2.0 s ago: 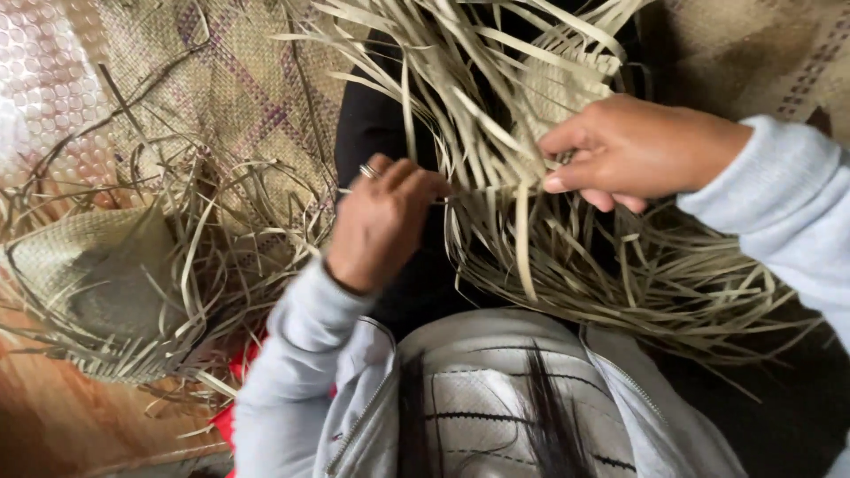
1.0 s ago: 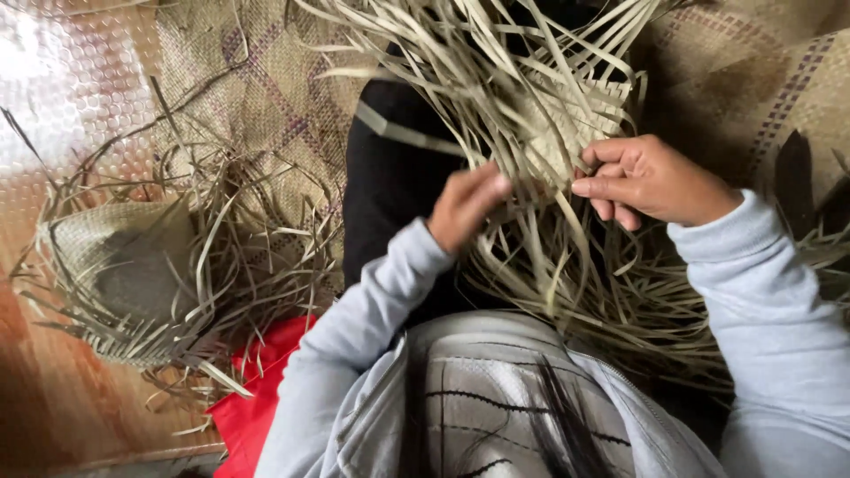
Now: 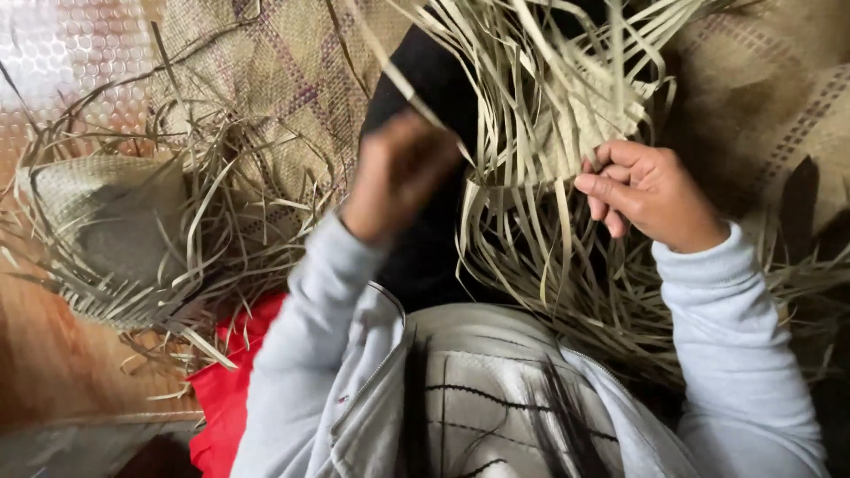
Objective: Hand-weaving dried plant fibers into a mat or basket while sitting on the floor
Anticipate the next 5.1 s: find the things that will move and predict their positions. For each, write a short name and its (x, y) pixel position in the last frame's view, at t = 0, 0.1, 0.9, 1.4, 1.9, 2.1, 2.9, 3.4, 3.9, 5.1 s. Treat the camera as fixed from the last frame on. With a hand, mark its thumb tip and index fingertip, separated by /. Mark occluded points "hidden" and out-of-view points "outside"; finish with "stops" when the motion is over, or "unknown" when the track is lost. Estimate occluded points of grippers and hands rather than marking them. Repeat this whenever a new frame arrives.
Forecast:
partly woven straw piece with long loose strands: (564, 130) (563, 128) (570, 131) (576, 125) (583, 115) (574, 115) (561, 104) (523, 107) (525, 118) (565, 90)
left hand: (452, 142)/(451, 140) (486, 196)/(483, 172) (491, 199)/(488, 181) (491, 194)/(483, 167) (507, 166)/(534, 194) (336, 136)/(397, 143) (552, 173)/(549, 155) (534, 174)/(534, 145) (330, 135)/(330, 141) (534, 150)/(529, 143)
right hand: (584, 183)/(582, 183) (582, 182)/(580, 181) (582, 172)/(569, 170) (590, 189)/(606, 192) (759, 236)/(685, 217) (576, 138)/(566, 137) (590, 168)/(561, 141) (560, 166)/(536, 134) (555, 159)/(549, 137) (582, 161)/(561, 147)

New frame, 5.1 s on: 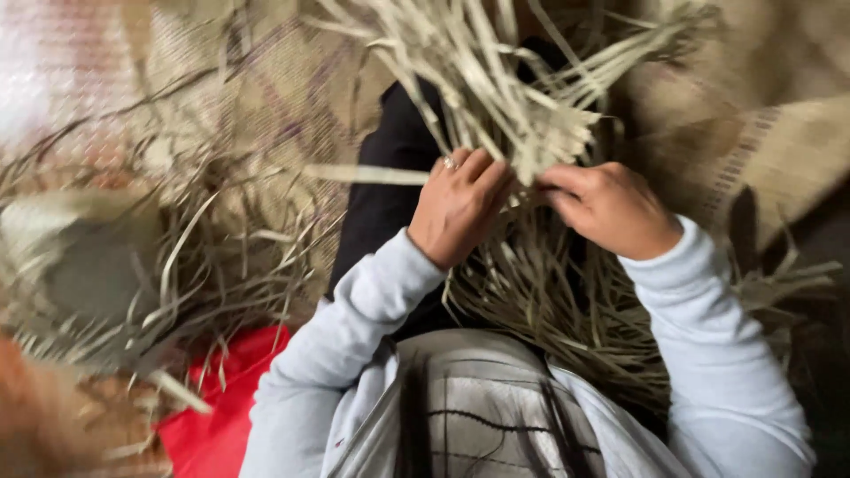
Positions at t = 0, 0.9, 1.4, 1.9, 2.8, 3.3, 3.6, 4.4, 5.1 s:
partly woven straw piece with long loose strands: (538, 133) (551, 154) (564, 157) (564, 161) (576, 165) (571, 161) (585, 152) (571, 172) (568, 168)
left hand: (512, 186)/(508, 179) (486, 236)/(481, 217) (508, 229)/(503, 232) (511, 226)/(508, 232) (519, 228)/(518, 230) (530, 232)/(528, 235) (536, 232)/(538, 235) (539, 233)/(534, 235) (534, 231)/(531, 233)
right hand: (555, 195)/(536, 183) (563, 196)/(559, 217) (575, 194)/(571, 209) (581, 195)/(585, 208) (590, 248)/(588, 250) (557, 238)/(550, 239) (544, 207)/(547, 214) (510, 301)/(512, 305) (544, 252)/(545, 262)

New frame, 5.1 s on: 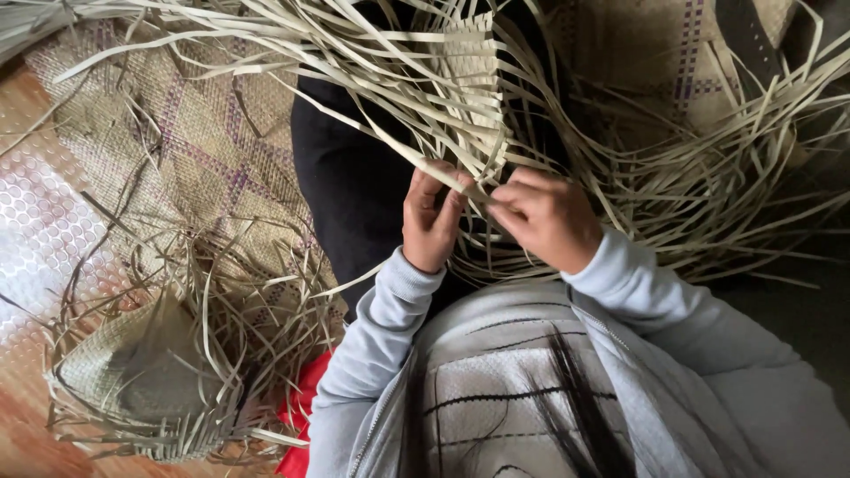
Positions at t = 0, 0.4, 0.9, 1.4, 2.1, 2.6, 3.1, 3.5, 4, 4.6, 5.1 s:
partly woven straw piece with long loose strands: (471, 100) (467, 97) (465, 88) (465, 86) (466, 97) (442, 94) (431, 73) (430, 76) (437, 90) stops
left hand: (469, 184)/(471, 185) (481, 187)/(473, 190) (483, 186)/(473, 187) (479, 188)/(476, 189) (471, 183)/(471, 184) (470, 185)/(454, 175) (453, 172)/(449, 165) (452, 167)/(444, 167) (442, 173)/(448, 171) (455, 173)/(453, 176) (457, 173)/(455, 175)
right hand: (494, 197)/(500, 206) (476, 192)/(473, 205) (477, 164)/(485, 180) (469, 178)/(483, 183) (522, 289)/(529, 270) (484, 173)/(489, 195) (420, 130)/(417, 126) (430, 142)/(435, 130) (451, 198)/(462, 202) (494, 181)/(513, 190) (462, 174)/(478, 211)

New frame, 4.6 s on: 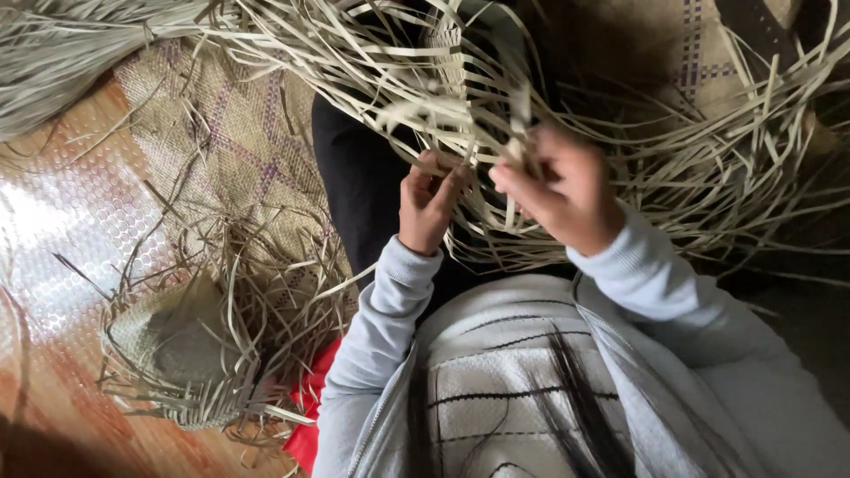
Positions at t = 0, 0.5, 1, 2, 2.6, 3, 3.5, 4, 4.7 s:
partly woven straw piece with long loose strands: (454, 90) (455, 89) (451, 92) (436, 82) (434, 77) (452, 92) (447, 82) (457, 83) (439, 79)
left hand: (468, 172)/(467, 175) (471, 172)/(469, 174) (485, 180)/(469, 180) (470, 164)/(450, 189) (472, 168)/(460, 175) (466, 172)/(471, 168) (453, 157)/(454, 161) (466, 165)/(462, 155) (464, 158)/(462, 162)
right hand: (499, 181)/(519, 190) (474, 173)/(490, 210) (492, 177)/(503, 196) (464, 127)/(476, 128) (435, 136)/(436, 124) (495, 225)/(506, 218) (489, 172)/(519, 166) (474, 143)/(483, 155) (455, 129)/(469, 120)

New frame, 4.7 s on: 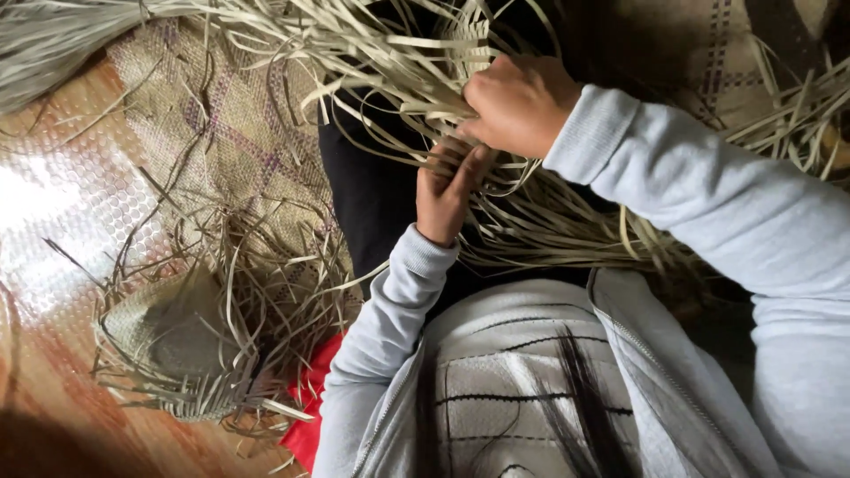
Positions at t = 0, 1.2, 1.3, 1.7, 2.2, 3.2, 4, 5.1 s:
partly woven straw piece with long loose strands: (458, 73) (453, 80) (456, 80) (469, 81) (471, 85) (463, 87) (473, 82) (444, 112)
left hand: (481, 154)/(479, 159) (481, 163)/(480, 158) (469, 158)/(473, 167) (466, 162)/(471, 157) (479, 163)/(480, 149) (479, 154)/(476, 159) (489, 155)/(487, 152) outside
right hand: (473, 124)/(487, 115) (452, 121)/(456, 112) (460, 127)/(465, 122) (525, 176)/(538, 142) (519, 147)/(510, 154) (484, 129)/(497, 132) (473, 119)/(488, 106) (564, 262)/(542, 222)

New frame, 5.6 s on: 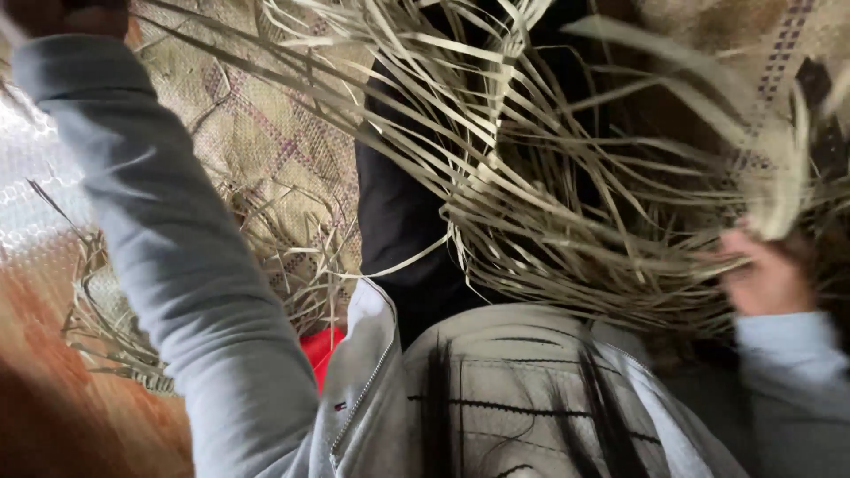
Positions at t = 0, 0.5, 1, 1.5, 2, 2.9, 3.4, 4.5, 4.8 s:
partly woven straw piece with long loose strands: (485, 119) (493, 123) (506, 128) (506, 130) (488, 133) (468, 131) (482, 132) (488, 37) (537, 59)

